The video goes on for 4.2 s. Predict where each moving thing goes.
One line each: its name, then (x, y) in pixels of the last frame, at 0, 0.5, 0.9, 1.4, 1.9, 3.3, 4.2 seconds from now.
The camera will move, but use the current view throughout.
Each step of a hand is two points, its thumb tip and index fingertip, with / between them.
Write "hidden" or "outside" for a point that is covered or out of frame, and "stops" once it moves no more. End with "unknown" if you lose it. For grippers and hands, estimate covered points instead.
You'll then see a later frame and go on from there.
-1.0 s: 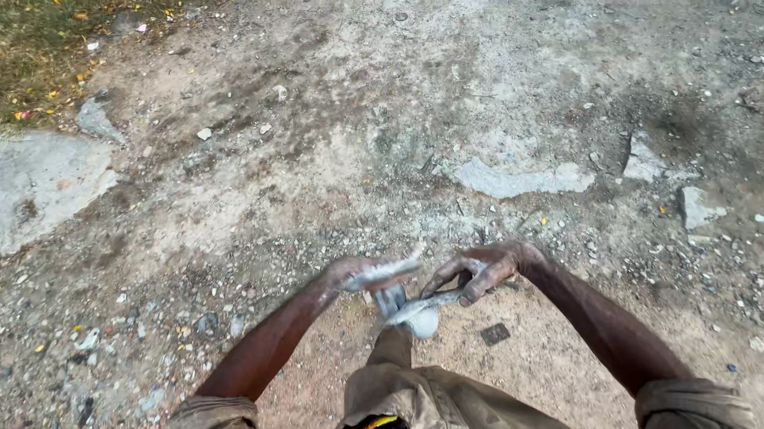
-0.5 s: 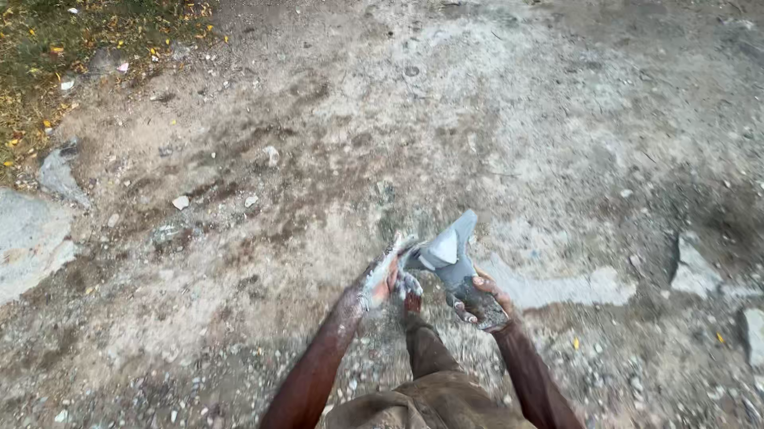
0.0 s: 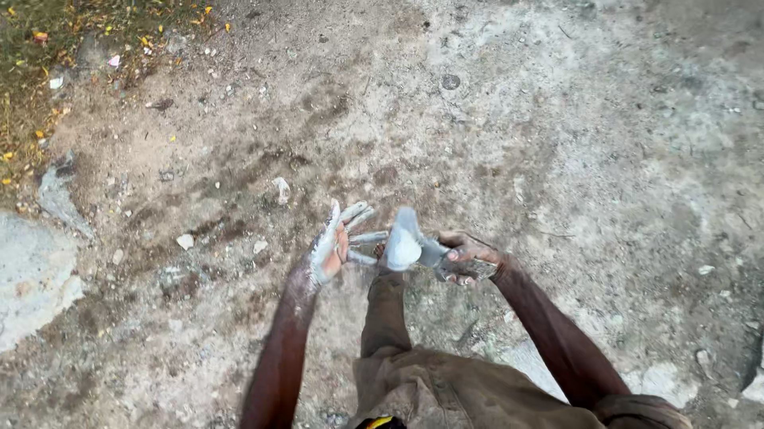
wide putty scraper coated in grey paste: (430, 251) (428, 80) outside outside outside outside outside
left hand: (334, 205)/(367, 203) (357, 39)/(376, 50) outside outside outside outside outside
right hand: (450, 257)/(425, 244) (442, 74)/(431, 75) outside outside outside outside outside

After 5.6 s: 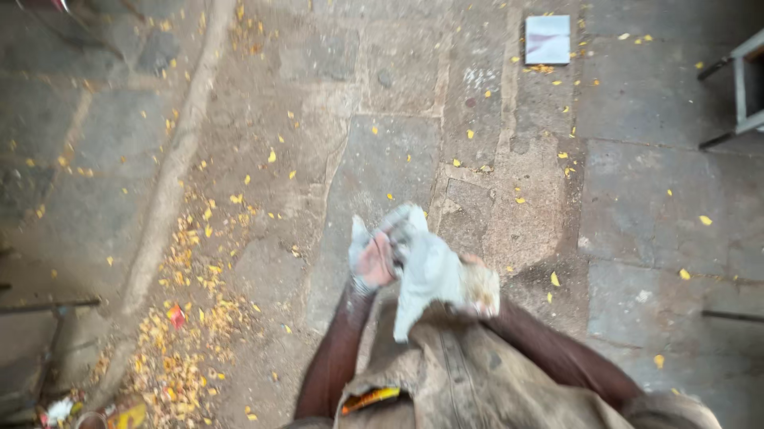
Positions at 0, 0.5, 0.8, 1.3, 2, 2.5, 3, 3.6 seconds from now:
wide putty scraper coated in grey paste: (444, 280) (414, 54) outside outside outside outside outside outside
left hand: (354, 218)/(406, 210) (299, 0)/outside outside outside outside outside outside outside
right hand: (461, 258)/(423, 270) (440, 37)/(408, 53) outside outside outside outside outside outside

